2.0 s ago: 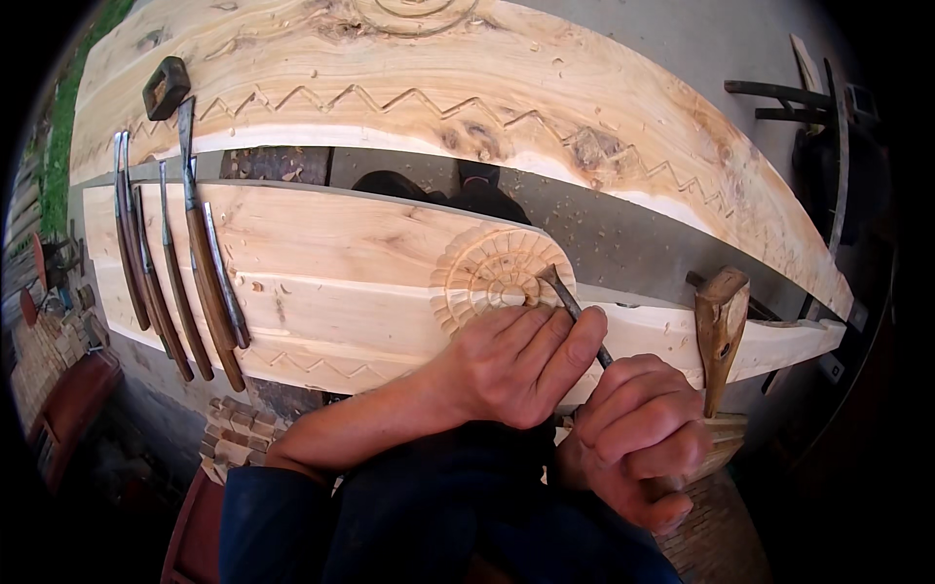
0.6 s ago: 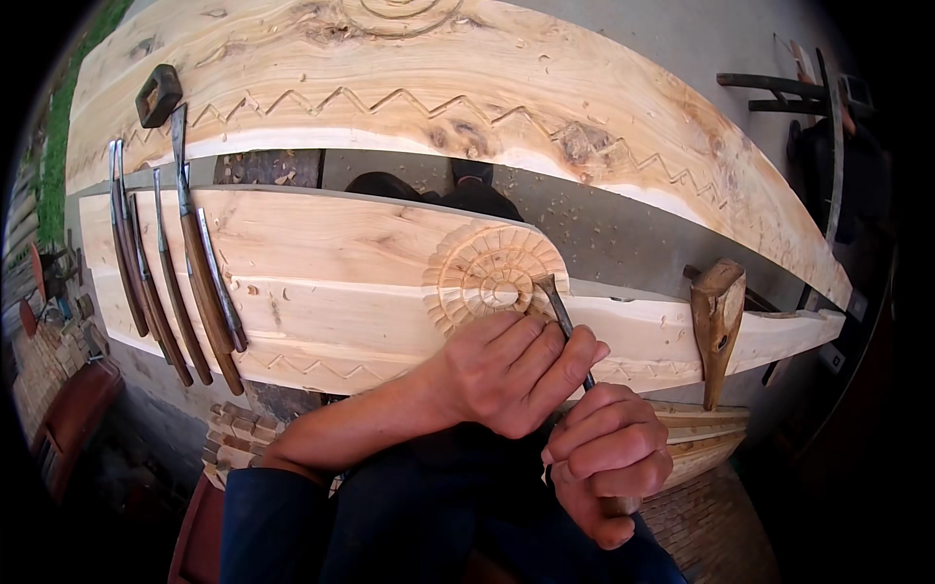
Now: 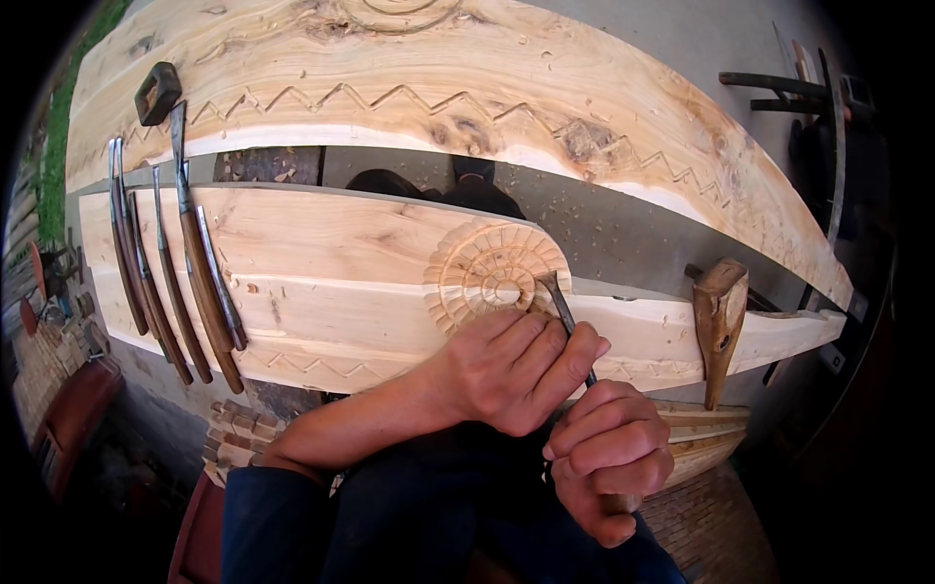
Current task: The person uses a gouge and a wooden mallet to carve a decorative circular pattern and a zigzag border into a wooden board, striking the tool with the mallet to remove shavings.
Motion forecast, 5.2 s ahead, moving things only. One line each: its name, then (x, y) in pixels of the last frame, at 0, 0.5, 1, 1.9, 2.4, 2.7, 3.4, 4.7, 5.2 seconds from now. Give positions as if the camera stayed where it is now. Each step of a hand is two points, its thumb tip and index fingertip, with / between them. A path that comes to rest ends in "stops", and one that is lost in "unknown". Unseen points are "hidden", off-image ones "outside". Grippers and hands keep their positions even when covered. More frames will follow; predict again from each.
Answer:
wood-handled carving gouge with flared blade: (590, 380) (586, 379) (574, 377) (561, 401) (559, 395) (559, 394) (565, 390) hidden (505, 241)
left hand: (594, 345)/(581, 325) (591, 346)/(584, 324) (580, 347)/(579, 326) (568, 357)/(565, 334) (567, 353)/(565, 328) (564, 352)/(564, 328) (555, 351)/(567, 329) (524, 224)/(520, 211) (514, 220)/(500, 226)
right hand: (620, 550)/(588, 476) (614, 548)/(579, 473) (583, 547)/(566, 470) (496, 544)/(534, 484) (487, 533)/(531, 479) (486, 533)/(530, 479) (518, 532)/(545, 477) outside/(437, 197) (225, 20)/(400, 210)

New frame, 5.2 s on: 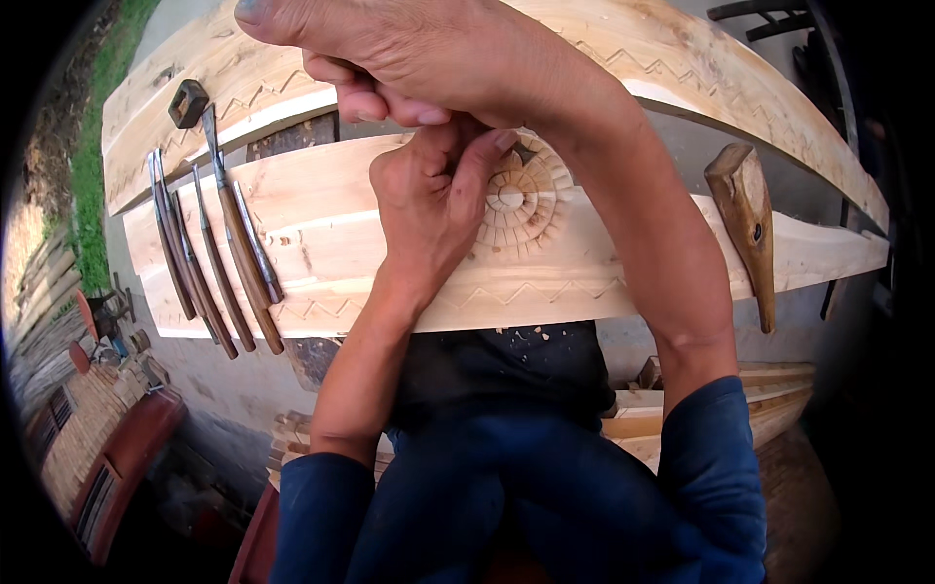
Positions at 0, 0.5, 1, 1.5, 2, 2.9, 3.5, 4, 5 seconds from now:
wood-handled carving gouge with flared blade: (475, 126) (469, 128) (468, 127) (469, 134) (464, 129) (599, 213) (684, 285) (695, 289) (593, 332)
left hand: (499, 131)/(491, 142) (492, 133)/(493, 129) (496, 133)/(492, 134) (491, 136)/(494, 135) (495, 127)/(498, 128) (485, 145)/(472, 169) (600, 288)/(609, 259) (605, 318)/(597, 288) (594, 303)/(599, 273)
right hand: outside/(369, 97) (238, 25)/(357, 114) (245, 16)/(333, 98) (269, 40)/(340, 104) (284, 36)/(338, 86) (257, 135)/(406, 182) (685, 457)/(693, 372) (784, 400)/(740, 371) (481, 478)/(555, 428)

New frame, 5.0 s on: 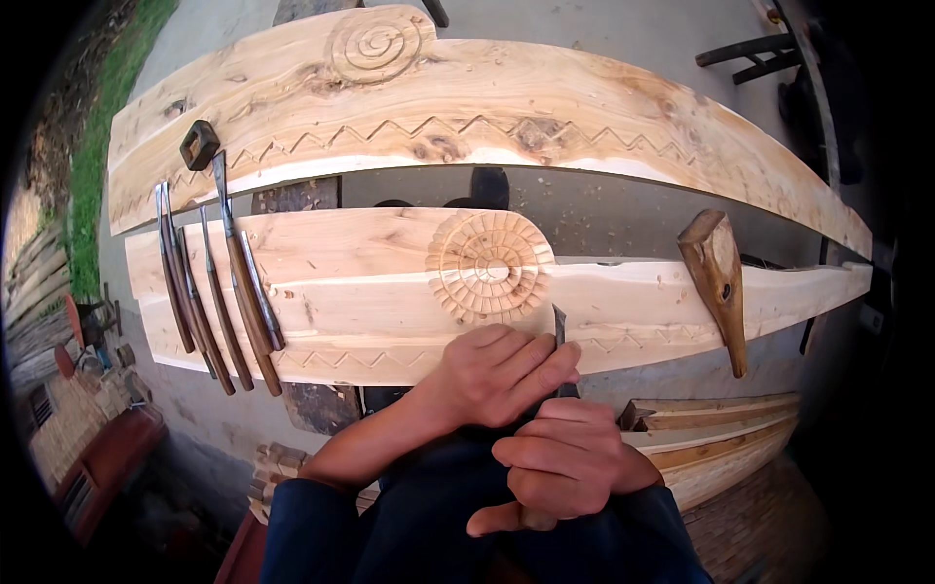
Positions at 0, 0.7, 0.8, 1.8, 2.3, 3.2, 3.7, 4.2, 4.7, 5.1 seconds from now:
wood-handled carving gouge with flared blade: (567, 393) (545, 362) (544, 361) (546, 362) (541, 360) (545, 361) (538, 363) (551, 386) (562, 370) (560, 368)
left hand: (569, 364)/(574, 340) (560, 329)/(549, 300) (561, 329)/(550, 300) (562, 329)/(555, 299) (557, 329)/(550, 301) (555, 331)/(552, 302) (550, 331)/(550, 303) (569, 342)/(563, 313) (568, 331)/(564, 303) (568, 329)/(560, 303)
right hand: (468, 516)/(532, 474) (489, 538)/(523, 456) (490, 539)/(522, 455) (480, 541)/(516, 454) (491, 534)/(507, 451) (505, 516)/(516, 448) (493, 514)/(509, 446) (473, 515)/(510, 469) (529, 529)/(541, 459) (526, 524)/(537, 455)

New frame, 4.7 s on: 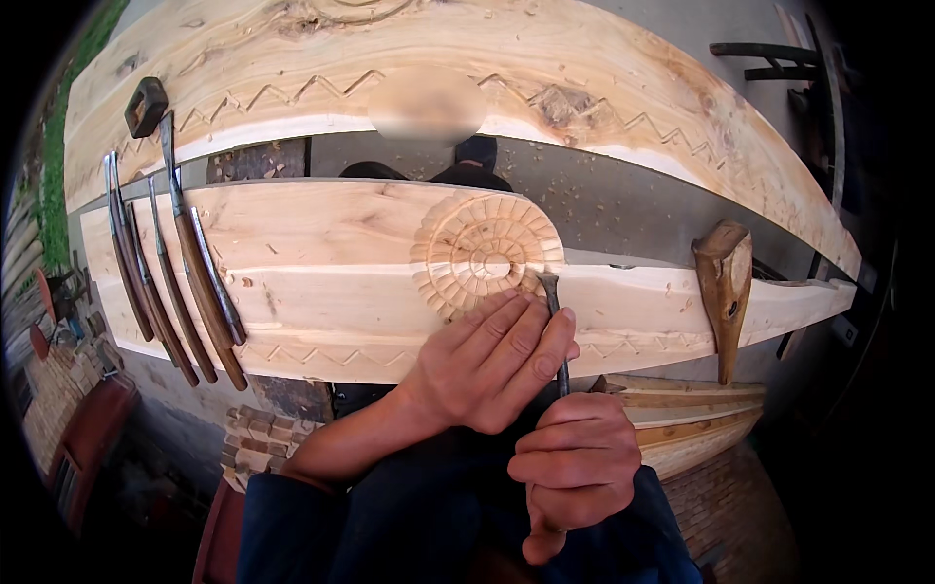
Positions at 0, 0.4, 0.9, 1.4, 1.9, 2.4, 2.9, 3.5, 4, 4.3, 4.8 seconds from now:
wood-handled carving gouge with flared blade: (564, 388) (563, 385) (559, 387) (558, 383) (573, 375) (561, 410) (617, 235) (598, 247) stops
left hand: (569, 337)/(569, 308) (569, 334)/(565, 306) (564, 336)/(559, 306) (565, 332)/(562, 305) (559, 331)/(569, 303) (565, 353)/(570, 322) (510, 245)/(532, 206) (554, 246)/(563, 230) stops
right hand: (524, 558)/(535, 482) (522, 554)/(531, 477) (514, 552)/(528, 475) (521, 551)/(530, 475) (547, 549)/(543, 475) (478, 552)/(527, 498) unknown

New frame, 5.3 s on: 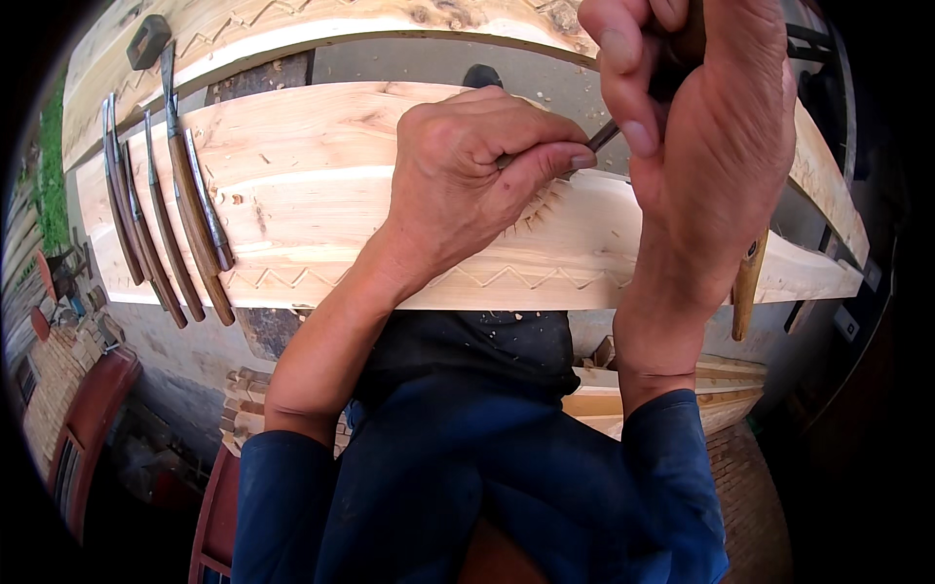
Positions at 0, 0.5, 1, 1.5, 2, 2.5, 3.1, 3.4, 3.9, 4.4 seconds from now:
wood-handled carving gouge with flared blade: (612, 130) (600, 143) (687, 191) (593, 297) (585, 280) (563, 277) (577, 331) (619, 286) (591, 65) (566, 81)
left hand: (564, 151)/(576, 137) (581, 162)/(578, 147) (583, 237)/(584, 183) (583, 253)/(595, 213) (579, 246)/(587, 202) (571, 254)/(574, 201) (591, 277)/(610, 238) (582, 267)/(602, 227) (565, 132)/(567, 112) (560, 123)/(557, 110)

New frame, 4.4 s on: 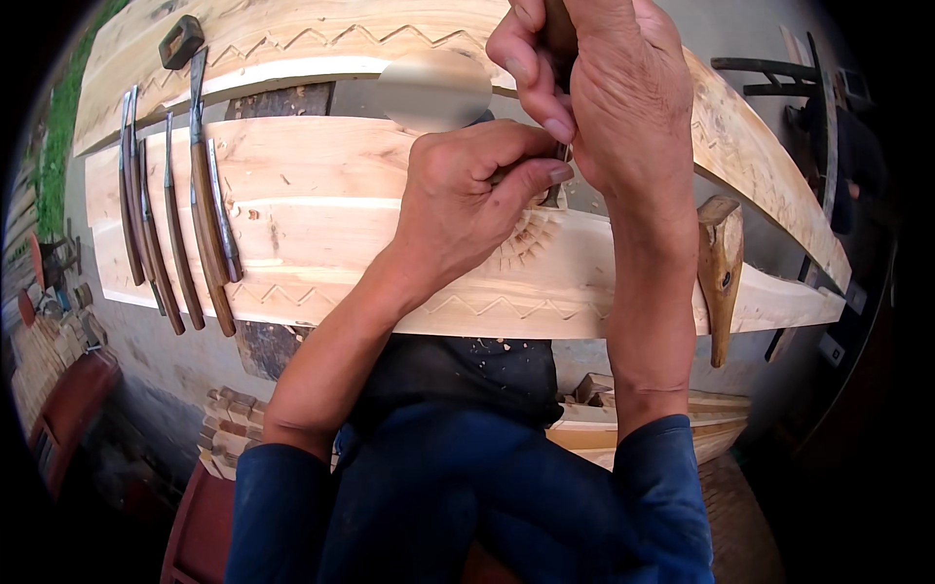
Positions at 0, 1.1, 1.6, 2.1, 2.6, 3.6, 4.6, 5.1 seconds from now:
wood-handled carving gouge with flared blade: (564, 134) (565, 140) (566, 131) (639, 284) (568, 328) (544, 300) (544, 327) (520, 313)
left hand: (555, 169)/(553, 157) (557, 171)/(558, 157) (552, 176)/(557, 161) (582, 303)/(583, 291) (565, 300)/(584, 259) (549, 284)/(562, 238) (554, 324)/(573, 276) (541, 315)/(552, 266)
right hand: outside/(519, 20) outside/(533, 17) outside/(533, 32) (783, 300)/(651, 280) (470, 496)/(541, 409) (457, 446)/(550, 378) (466, 514)/(500, 419) (412, 499)/(466, 404)

